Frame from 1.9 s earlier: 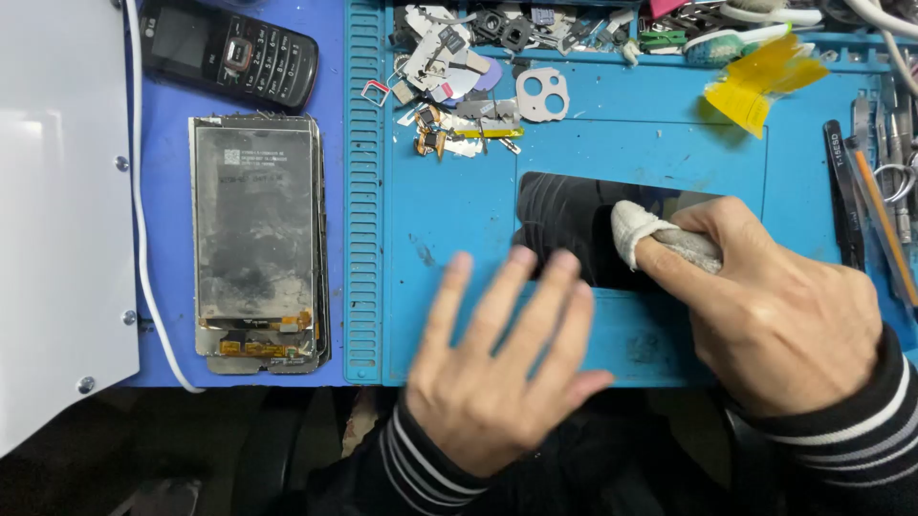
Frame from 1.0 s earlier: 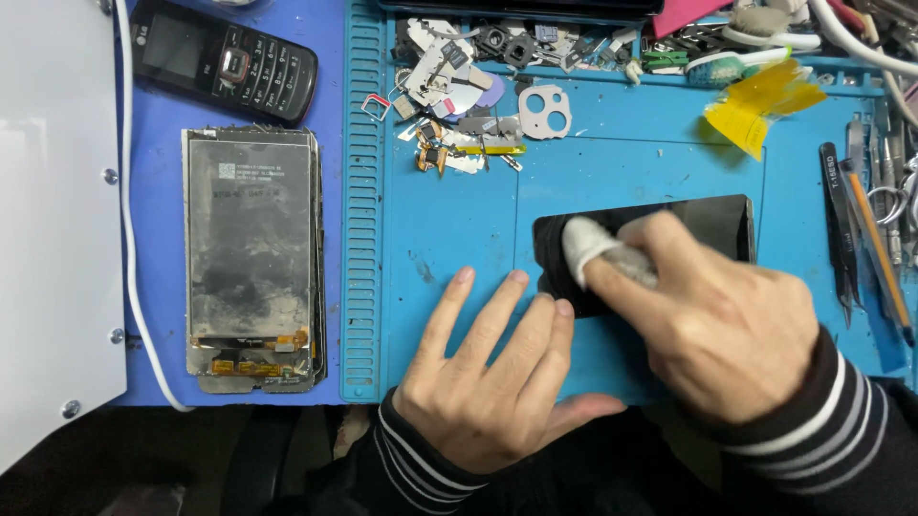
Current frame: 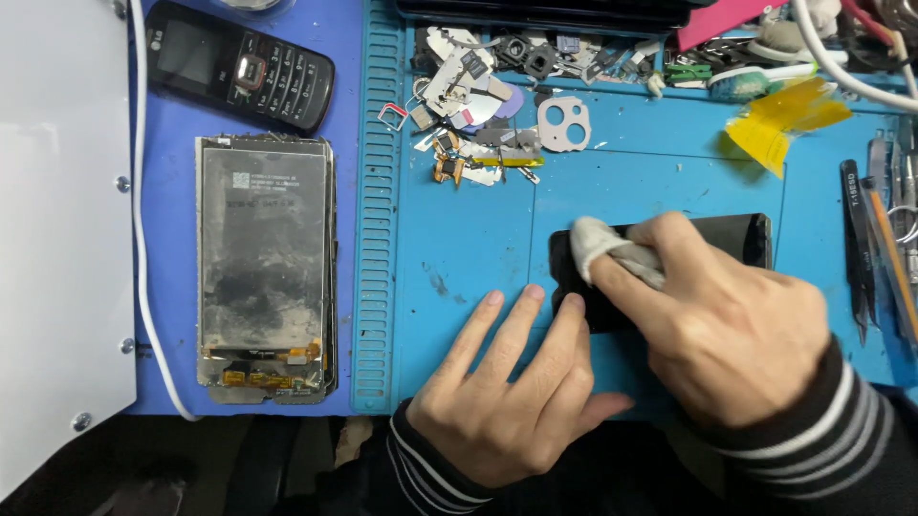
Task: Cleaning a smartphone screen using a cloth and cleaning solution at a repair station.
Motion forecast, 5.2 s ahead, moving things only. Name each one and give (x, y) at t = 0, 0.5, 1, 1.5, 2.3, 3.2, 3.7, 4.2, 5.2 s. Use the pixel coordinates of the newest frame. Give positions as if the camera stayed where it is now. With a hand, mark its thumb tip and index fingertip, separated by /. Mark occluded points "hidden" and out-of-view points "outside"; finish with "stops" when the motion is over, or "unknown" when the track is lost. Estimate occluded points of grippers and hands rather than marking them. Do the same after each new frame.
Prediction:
black smartphone screen panel: (661, 274) (663, 271) (663, 272) (667, 276) (671, 286) (676, 297) stops
white cleaning cloth: (611, 252) (619, 246) (599, 254) (597, 254) (587, 262) (604, 288) (597, 296) (598, 294) (606, 260)
left hand: (627, 385)/(585, 332) (626, 373)/(585, 320) (618, 374)/(585, 323) (611, 370)/(587, 319) (604, 359)/(582, 320) stops
right hand: (655, 282)/(597, 245) (662, 271)/(600, 240) (642, 289)/(578, 242) (647, 294)/(574, 243) (630, 294)/(564, 247) (648, 326)/(591, 285) (641, 335)/(577, 280) (644, 335)/(582, 284) (647, 294)/(591, 249)

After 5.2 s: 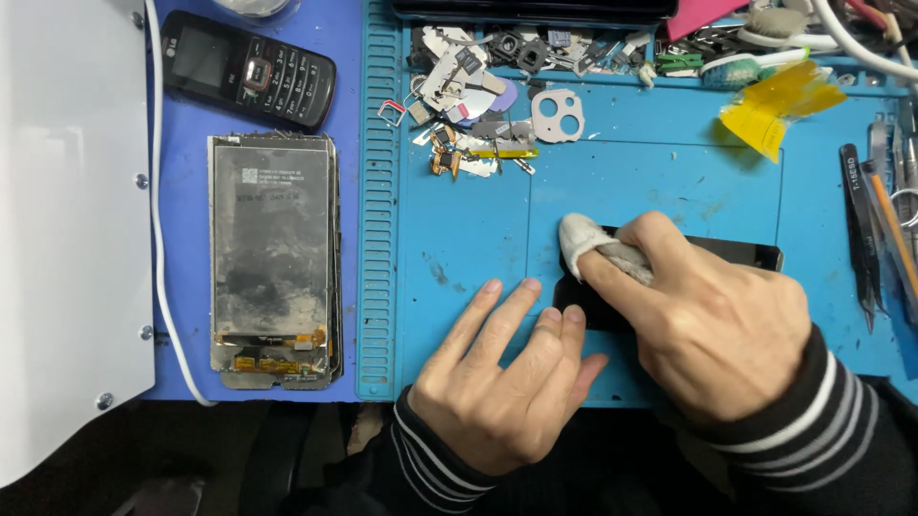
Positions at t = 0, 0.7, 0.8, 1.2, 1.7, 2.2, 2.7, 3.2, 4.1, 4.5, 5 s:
white cleaning cloth: (600, 251) (613, 245) (591, 259) (635, 253) (602, 276) (600, 278) (598, 285) (631, 256) (649, 285) (615, 283) (679, 277)
right hand: (640, 284)/(585, 240) (659, 269)/(602, 239) (642, 292)/(565, 242) (680, 278)/(626, 248) (646, 310)/(586, 273) (648, 306)/(583, 267) (641, 327)/(582, 280) (675, 287)/(624, 247) (700, 321)/(641, 280) (658, 325)/(600, 280) (716, 312)/(660, 269)

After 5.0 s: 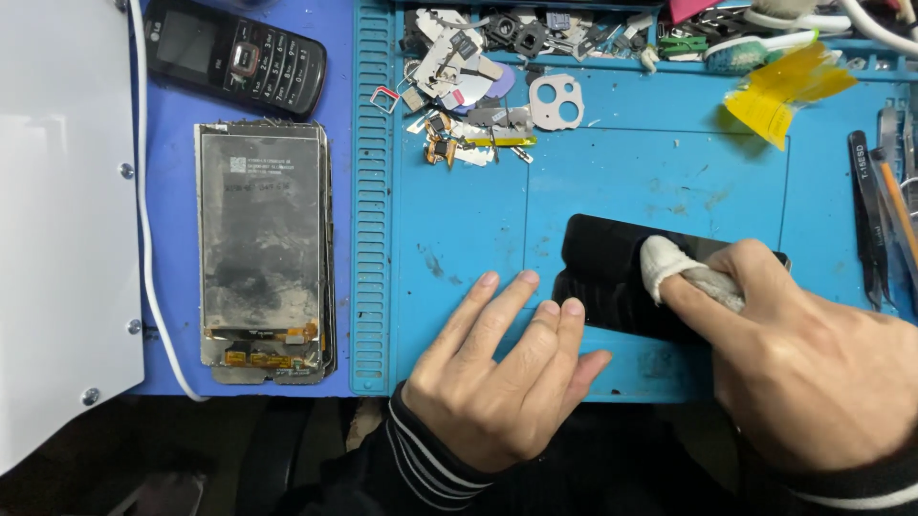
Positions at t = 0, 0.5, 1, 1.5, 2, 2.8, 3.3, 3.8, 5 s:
black smartphone screen panel: (671, 285) (674, 284) (674, 289) (656, 262) (640, 275) (625, 287) (543, 299) (455, 311) (564, 324)
white cleaning cloth: (683, 272) (628, 247) (800, 212) (908, 197) (913, 217) (913, 218) outside outside outside
left hand: (599, 337)/(576, 300) (596, 338)/(575, 297) (601, 341)/(582, 302) (754, 328)/(755, 283) (800, 333)/(818, 278) (784, 266)/(789, 288) unknown
right hand: (720, 307)/(663, 265) (686, 278)/(631, 242) (799, 257)/(780, 216) (850, 224)/(891, 187) (857, 224)/(896, 185) (851, 225)/outside (864, 225)/outside (881, 231)/outside (878, 240)/outside

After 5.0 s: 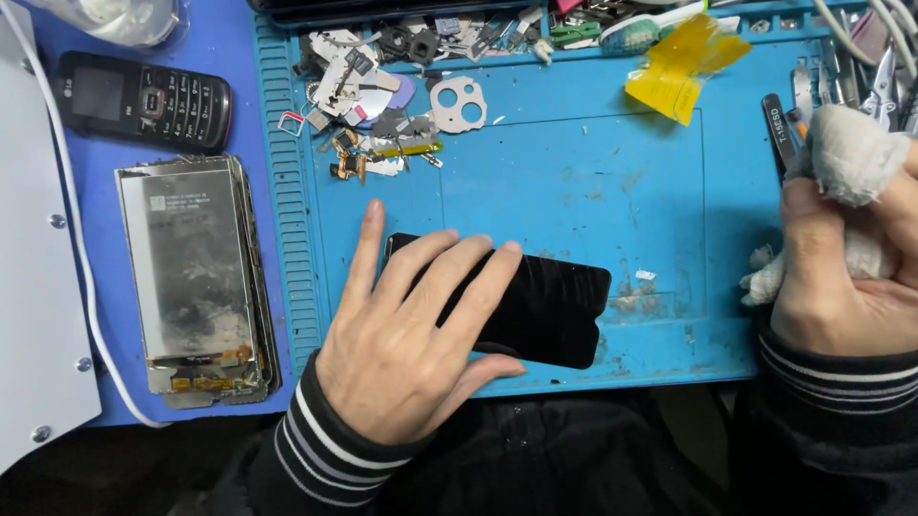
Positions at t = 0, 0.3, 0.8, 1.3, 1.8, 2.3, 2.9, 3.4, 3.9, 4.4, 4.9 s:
black smartphone screen panel: (495, 301) (519, 317) (534, 349) (570, 433) (534, 292) (525, 290) (514, 293) stops
white cleaning cloth: (852, 179) (842, 179) (839, 190) (833, 197) (845, 197) (767, 194) (641, 304) (624, 287) (632, 272) (638, 265) (644, 257)
left hand: (525, 363)/(509, 245) (536, 351)/(534, 258) (573, 348)/(596, 329) (568, 381)/(608, 375) (584, 303)/(552, 203) (558, 343)/(542, 235) (542, 349)/(541, 262) (545, 345)/(542, 268) stops
right hand: (805, 188)/(834, 142) (793, 191)/(823, 145) (792, 190)/(822, 153) (786, 201)/(814, 160) (795, 208)/(824, 160) (752, 210)/(766, 180) (680, 338)/(628, 288) (659, 331)/(617, 276) (666, 307)/(626, 264) (669, 301)/(636, 257) (675, 295)/(643, 249)

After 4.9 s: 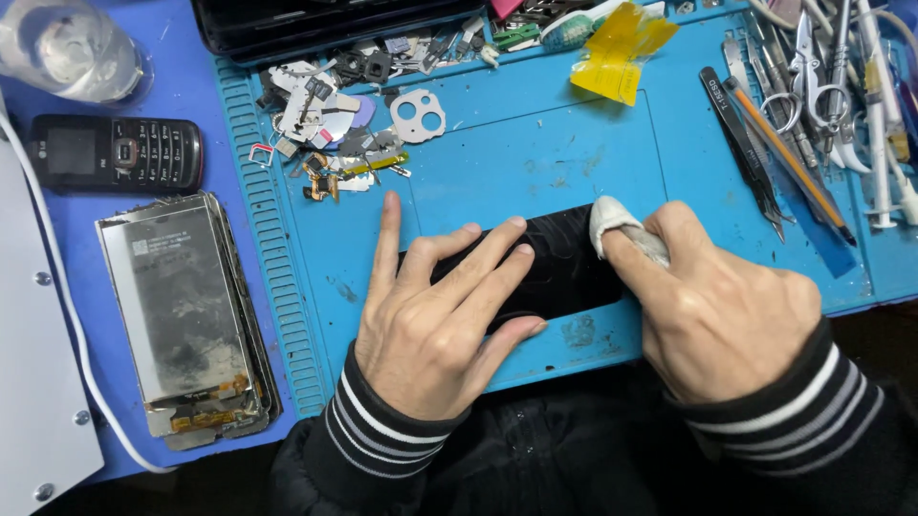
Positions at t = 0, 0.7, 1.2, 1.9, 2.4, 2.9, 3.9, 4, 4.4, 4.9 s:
white cleaning cloth: (624, 231) (630, 241) (635, 247) (634, 244) (636, 231) (631, 230) (629, 246) (621, 229) (623, 250) (613, 239)
right hand: (659, 263)/(622, 223) (662, 264)/(625, 219) (671, 269)/(627, 227) (674, 274)/(631, 226) (677, 257)/(626, 213) (657, 256)/(624, 209) (669, 283)/(626, 233) (648, 251)/(617, 215) (656, 281)/(622, 236) (658, 281)/(614, 232)

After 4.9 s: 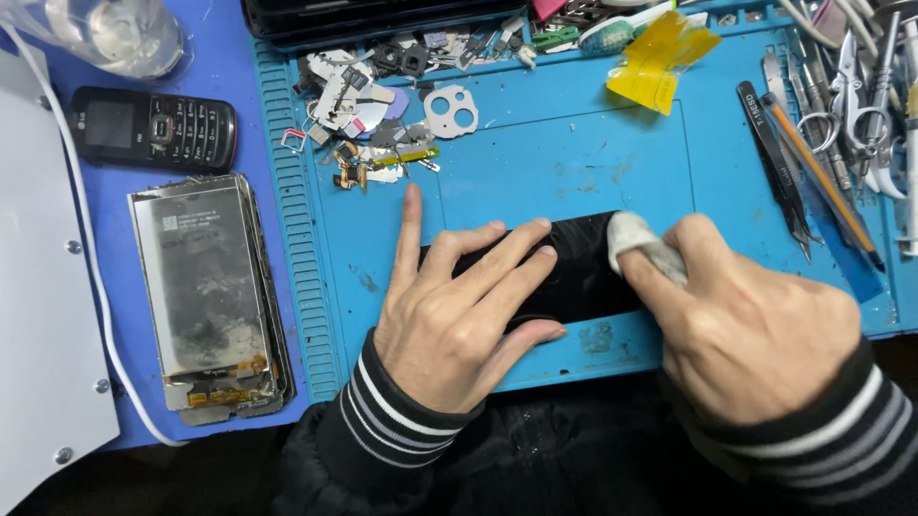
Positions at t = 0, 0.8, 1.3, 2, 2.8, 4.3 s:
white cleaning cloth: (641, 245) (634, 278) (617, 261) (638, 249) (628, 245) (646, 237)
right hand: (684, 290)/(642, 239) (686, 315)/(631, 264) (655, 296)/(612, 254) (680, 284)/(634, 244) (674, 275)/(628, 232) (691, 274)/(633, 220)

